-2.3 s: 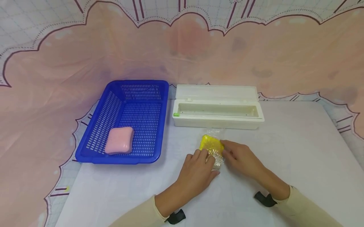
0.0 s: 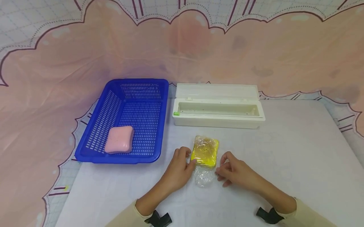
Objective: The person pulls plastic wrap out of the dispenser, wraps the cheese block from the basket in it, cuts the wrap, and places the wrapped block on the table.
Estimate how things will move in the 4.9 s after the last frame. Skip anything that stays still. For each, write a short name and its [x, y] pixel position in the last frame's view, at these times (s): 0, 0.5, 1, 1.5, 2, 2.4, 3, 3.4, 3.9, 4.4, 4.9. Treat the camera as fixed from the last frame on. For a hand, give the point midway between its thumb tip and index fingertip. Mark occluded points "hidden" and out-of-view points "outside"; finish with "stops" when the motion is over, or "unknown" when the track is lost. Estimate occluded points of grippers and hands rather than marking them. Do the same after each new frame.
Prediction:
left hand: [190, 157] [206, 175] [202, 165] [200, 154] [199, 160] [199, 158] [198, 163] [196, 164] [195, 163] [197, 152] [199, 144]
right hand: [214, 167] [210, 175] [211, 165] [207, 160] [207, 163] [207, 163] [209, 163] [208, 164] [208, 163] [209, 153] [212, 145]

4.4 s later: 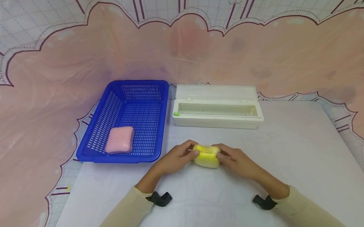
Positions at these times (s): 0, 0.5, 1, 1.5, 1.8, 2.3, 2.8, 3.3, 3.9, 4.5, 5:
yellow cheese block in plastic wrap: [206, 156] [209, 156] [214, 151] [232, 147] [249, 144] [268, 140] [275, 140] stops
left hand: [196, 151] [199, 144] [199, 141] [216, 141] [234, 142] [255, 143] [263, 146] [259, 150] [212, 129] [205, 115] [204, 115]
right hand: [208, 153] [211, 144] [213, 148] [232, 143] [252, 137] [273, 135] [281, 136] [281, 137] [257, 118] [225, 117] [225, 115]

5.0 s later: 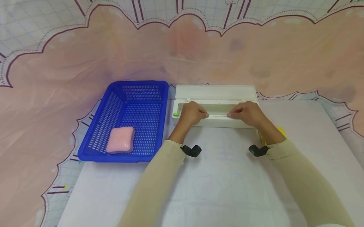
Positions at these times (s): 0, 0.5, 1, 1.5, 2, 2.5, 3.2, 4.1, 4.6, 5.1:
clear plastic wrap sheet: [218, 115] [217, 108] [211, 108] [218, 107] [218, 104] [218, 110] [219, 136] [215, 152] [215, 157] [216, 162]
left hand: [204, 114] [202, 108] [187, 108] [184, 108] [181, 101] [178, 107] [173, 153] [186, 176] [174, 180] [176, 175]
right hand: [225, 115] [225, 106] [227, 109] [245, 108] [252, 102] [262, 108] [268, 140] [242, 165] [247, 166] [249, 163]

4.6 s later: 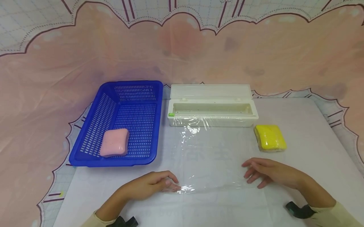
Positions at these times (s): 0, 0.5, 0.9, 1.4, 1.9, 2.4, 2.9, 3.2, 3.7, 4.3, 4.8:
clear plastic wrap sheet: [212, 158] [213, 164] [212, 163] [212, 162] [210, 170] stops
left hand: [170, 183] [172, 177] [183, 167] [182, 167] [178, 169] [178, 172] [136, 134] [120, 126] [119, 132] [120, 133] [115, 125]
right hand: [243, 165] [245, 163] [232, 163] [233, 169] stops

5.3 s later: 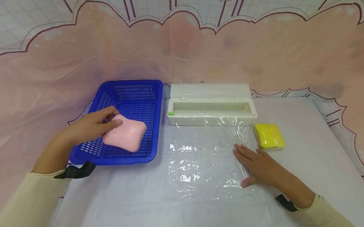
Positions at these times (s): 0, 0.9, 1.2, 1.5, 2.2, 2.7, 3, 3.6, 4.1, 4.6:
pink cheese block: [125, 133] [182, 140] [197, 145] [207, 149] [210, 153] [210, 154] [211, 155] stops
left hand: [118, 122] [170, 130] [184, 135] [194, 140] [198, 144] [197, 145] [198, 147] [198, 148] stops

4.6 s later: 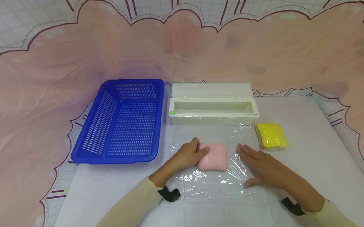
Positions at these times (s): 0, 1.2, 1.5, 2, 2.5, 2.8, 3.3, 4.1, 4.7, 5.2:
clear plastic wrap sheet: [212, 172] [212, 172] [213, 172] [213, 160] [212, 152] [212, 150] [211, 147] [212, 145] stops
left hand: [200, 150] [177, 192] [173, 195] [173, 187] [175, 173] [174, 165] [172, 156] [186, 152] [204, 165] [200, 160]
right hand: [235, 167] [243, 195] [242, 192] [243, 189] [243, 175] [244, 169] [241, 163] [221, 162] [215, 167] [216, 164]

